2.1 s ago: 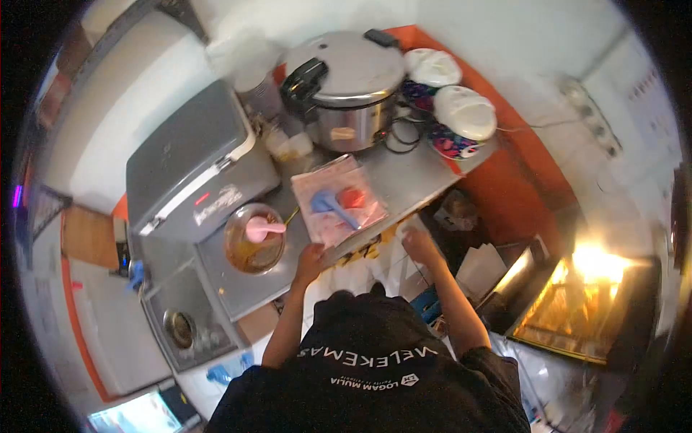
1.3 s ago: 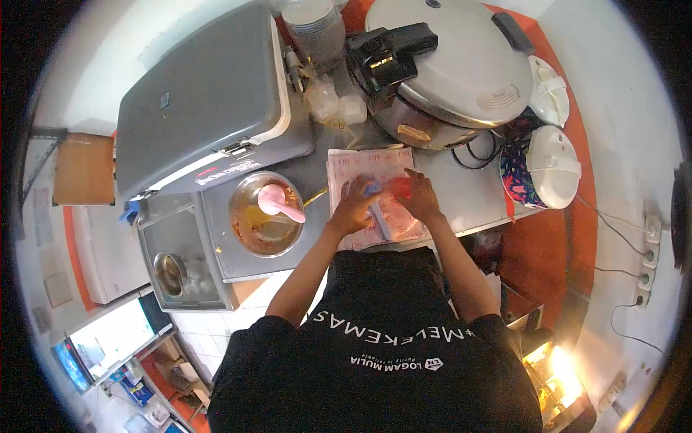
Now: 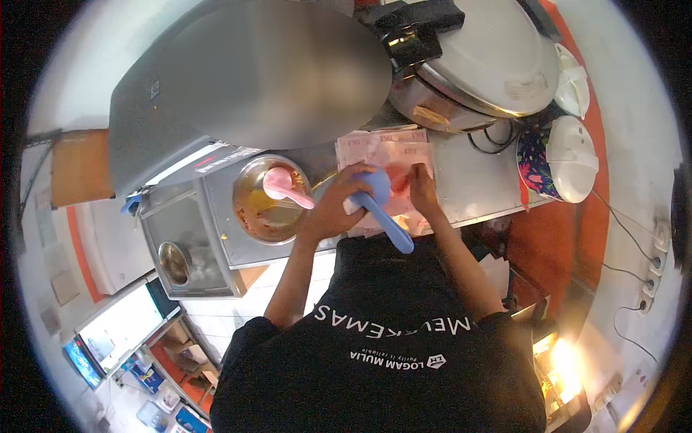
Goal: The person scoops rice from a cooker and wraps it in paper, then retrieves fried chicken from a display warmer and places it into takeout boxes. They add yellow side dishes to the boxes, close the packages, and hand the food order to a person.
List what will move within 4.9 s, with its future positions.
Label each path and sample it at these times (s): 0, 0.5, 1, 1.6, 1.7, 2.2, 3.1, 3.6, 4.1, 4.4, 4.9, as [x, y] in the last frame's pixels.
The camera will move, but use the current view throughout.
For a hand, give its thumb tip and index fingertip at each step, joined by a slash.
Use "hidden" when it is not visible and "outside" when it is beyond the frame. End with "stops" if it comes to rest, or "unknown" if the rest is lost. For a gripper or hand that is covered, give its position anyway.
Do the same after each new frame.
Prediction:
small red cup: [400, 179] [470, 189] [422, 203] [511, 183] [520, 184] [514, 186] [514, 174] [539, 166] [551, 130] [557, 119] [561, 111]
blue plastic scoop: [378, 206] [396, 188] [409, 179] stops
floral rice cooker with white lid: [558, 158] [558, 158] [568, 161] [565, 166] [569, 167] [582, 165] [581, 170] stops
white hinged rice cooker lid: [572, 81] [572, 81] [572, 81] [572, 81] [572, 81] [572, 81] [568, 79] [605, 71] stops
white rice paddle: hidden hidden hidden [583, 93] [583, 93] [583, 93] [563, 62] [632, 66] [607, 67] [586, 92] [564, 92]
left hand: [367, 207]/[370, 195] [389, 187]/[401, 178] [417, 177]/[426, 177] [511, 161]/[514, 166] [520, 163]/[522, 167] [512, 166]/[514, 168] [503, 155]/[510, 156] [530, 142]/[535, 143] [541, 110]/[545, 108] [545, 102]/[545, 97] [551, 92]/[558, 96]
right hand: [412, 172]/[411, 174] [471, 200]/[466, 190] [559, 168]/[561, 160] [590, 174]/[593, 165] [593, 173]/[596, 167] [609, 163]/[615, 162] [573, 80]/[573, 66] [626, 70]/[623, 63] [619, 88]/[620, 87] [594, 95]/[597, 98] [568, 94]/[572, 95]

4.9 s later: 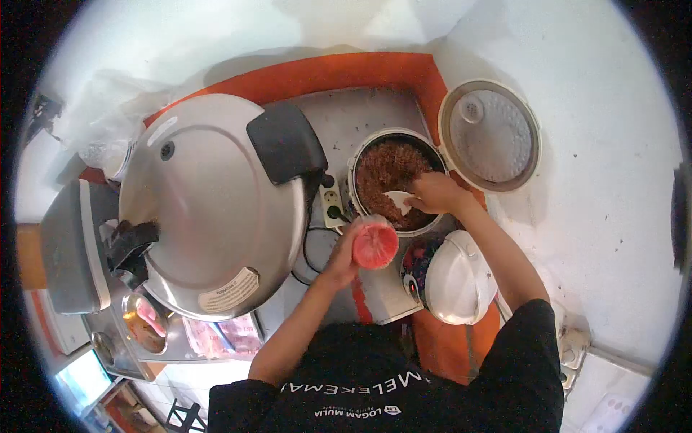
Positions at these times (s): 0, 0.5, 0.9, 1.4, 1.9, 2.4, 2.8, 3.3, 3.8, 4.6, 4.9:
small red cup: [374, 245] [366, 245] [375, 205] [399, 190] [365, 230] [361, 230] [365, 231] [406, 189] [420, 190] [403, 176] [394, 178]
white rice paddle: [401, 201] [402, 197] [424, 179] [432, 201] [407, 163] [392, 179] [381, 188] [439, 173] [454, 198] [447, 180] [422, 187]
portion of red rice: hidden hidden [419, 178] [397, 185] [365, 227] [361, 229] [365, 229] [409, 182] [422, 186] [405, 173] [395, 173]
left hand: [358, 222]/[377, 219] [349, 225]/[370, 221] [354, 190]/[364, 182] [373, 165]/[400, 167] [340, 210]/[365, 206] [335, 209]/[360, 204] [340, 210]/[365, 206] [393, 165]/[401, 161] [409, 167]/[428, 172] [389, 151]/[408, 153] [386, 153]/[405, 155]
right hand: [409, 201]/[420, 198] [403, 202]/[410, 199] [445, 183]/[447, 185] [463, 229]/[454, 210] [415, 167]/[423, 170] [392, 176]/[396, 182] [395, 189]/[405, 198] [449, 198]/[446, 196] [459, 235]/[458, 209] [454, 214]/[443, 202] [446, 208]/[434, 214]

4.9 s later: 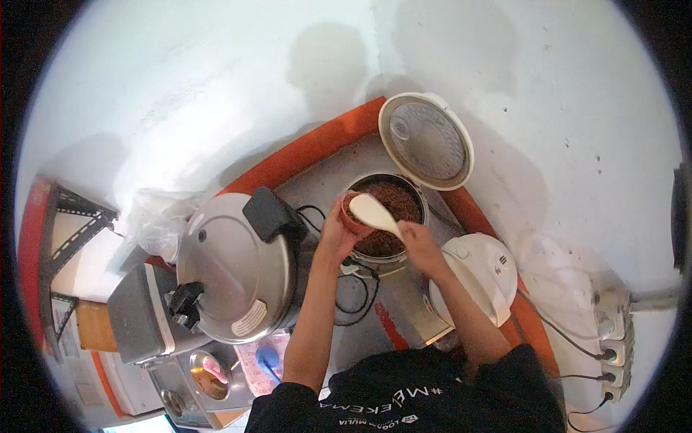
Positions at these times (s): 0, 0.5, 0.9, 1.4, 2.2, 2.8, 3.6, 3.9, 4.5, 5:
small red cup: [356, 214] [337, 251] [336, 242] [367, 219] [366, 218] [365, 217] [314, 363] [299, 376] [290, 374] [273, 361]
blue plastic scoop: [268, 360] [268, 360] [268, 360] [268, 360] [268, 360] [268, 360] [268, 360] [268, 360] [258, 366] [244, 389]
white rice paddle: [374, 213] [369, 206] [370, 207] [379, 217] [382, 220] [405, 184] [365, 266] [391, 241] [354, 250] [354, 250]
portion of red rice: [355, 210] [337, 247] [336, 237] [347, 229] [365, 214] [364, 212] [315, 360] [300, 373] [288, 373] [267, 362]
left hand: [341, 198]/[358, 193] [314, 241]/[329, 232] [313, 233]/[329, 223] [353, 200]/[369, 198] [351, 204]/[365, 197] [346, 206]/[362, 197] [291, 356]/[312, 344] [280, 372]/[296, 360] [266, 372]/[256, 368] [246, 400]/[240, 394]
right hand: [402, 222]/[403, 231] [378, 209]/[385, 217] [386, 212]/[389, 225] [388, 252]/[387, 237] [395, 245]/[393, 232] [421, 215]/[420, 209] [403, 271]/[411, 257] [418, 235]/[424, 207] [287, 365]/[277, 367] [264, 356]/[258, 355]

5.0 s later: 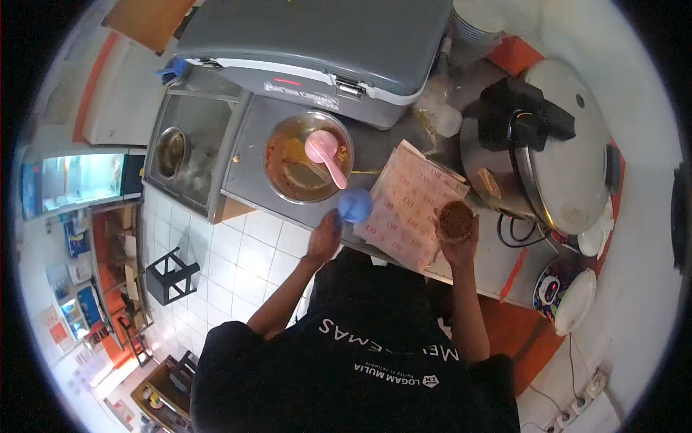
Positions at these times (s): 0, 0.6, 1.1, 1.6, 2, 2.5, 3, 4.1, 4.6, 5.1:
small red cup: [455, 222] [406, 215] [410, 215] [474, 244] stops
blue plastic scoop: [350, 210] [329, 183] stops
printed wrapping paper sheet: [411, 208] [411, 208] [413, 211] [416, 213] [413, 216] [414, 217] [416, 216] [427, 220] [411, 216] [413, 218]
portion of red rice: [456, 220] hidden hidden [418, 213] [418, 213] hidden hidden hidden hidden hidden
left hand: [340, 225]/[336, 211] [330, 220]/[318, 195] [370, 241]/[380, 234] [384, 228]/[392, 217] [401, 200]/[397, 194] [402, 192]/[396, 190] [394, 213]/[382, 193] [412, 223]/[414, 218] [387, 216]/[394, 209] [403, 216]/[407, 207]
right hand: [475, 217]/[455, 205] [403, 216]/[414, 200] [405, 222]/[413, 203] [449, 244]/[475, 230] [429, 254]/[438, 240] [449, 231]/[460, 225] [406, 232]/[418, 207] [412, 241]/[413, 220] [428, 232]/[432, 216] [424, 225]/[428, 221]

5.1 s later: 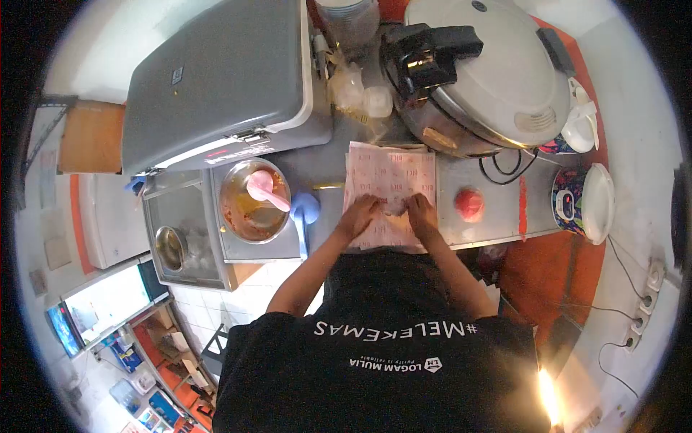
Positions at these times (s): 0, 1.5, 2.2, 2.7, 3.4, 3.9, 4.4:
small red cup: [469, 204] [469, 204] [448, 194] [399, 206] stops
printed wrapping paper sheet: [395, 206] [458, 264] [328, 285] [174, 341] [92, 365] hidden hidden
left hand: [380, 209]/[381, 200] [422, 239]/[408, 228] [313, 234]/[325, 227] [254, 283]/[254, 246] [194, 297]/[188, 258] unknown
right hand: [407, 207]/[409, 201] [415, 261]/[404, 231] [439, 199]/[446, 184] unknown

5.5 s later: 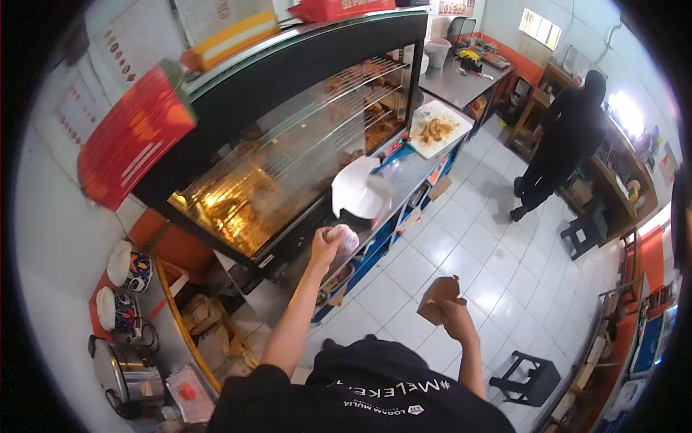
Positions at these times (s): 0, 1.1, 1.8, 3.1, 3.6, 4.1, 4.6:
printed wrapping paper sheet: [343, 240] [389, 175] [389, 175] [389, 175] [389, 175] hidden hidden
brown takeout box: [439, 300] [473, 119] [451, 85] stops
white takeout box: [360, 189] [368, 200] [374, 183] [381, 178] [381, 178] [381, 178] hidden
sliding glass warmer door: [303, 168] [303, 168] [303, 168] [322, 132] [384, 84] [413, 71] hidden
clear plastic glove: hidden [421, 99] [421, 99] [421, 99] [421, 99] [418, 109] [460, 97]
left hand: [344, 232]/[332, 230] [343, 225]/[336, 228] [372, 211]/[363, 218] [374, 94]/[355, 81] [404, 84]/[391, 68] [433, 88]/[427, 81] [461, 100]/[459, 99]
right hand: [443, 313]/[440, 308] [482, 126]/[478, 124] [453, 83]/[453, 77] [420, 116]/[415, 115] [428, 117]/[425, 116] [413, 113]/[409, 114] [446, 110]/[439, 107]

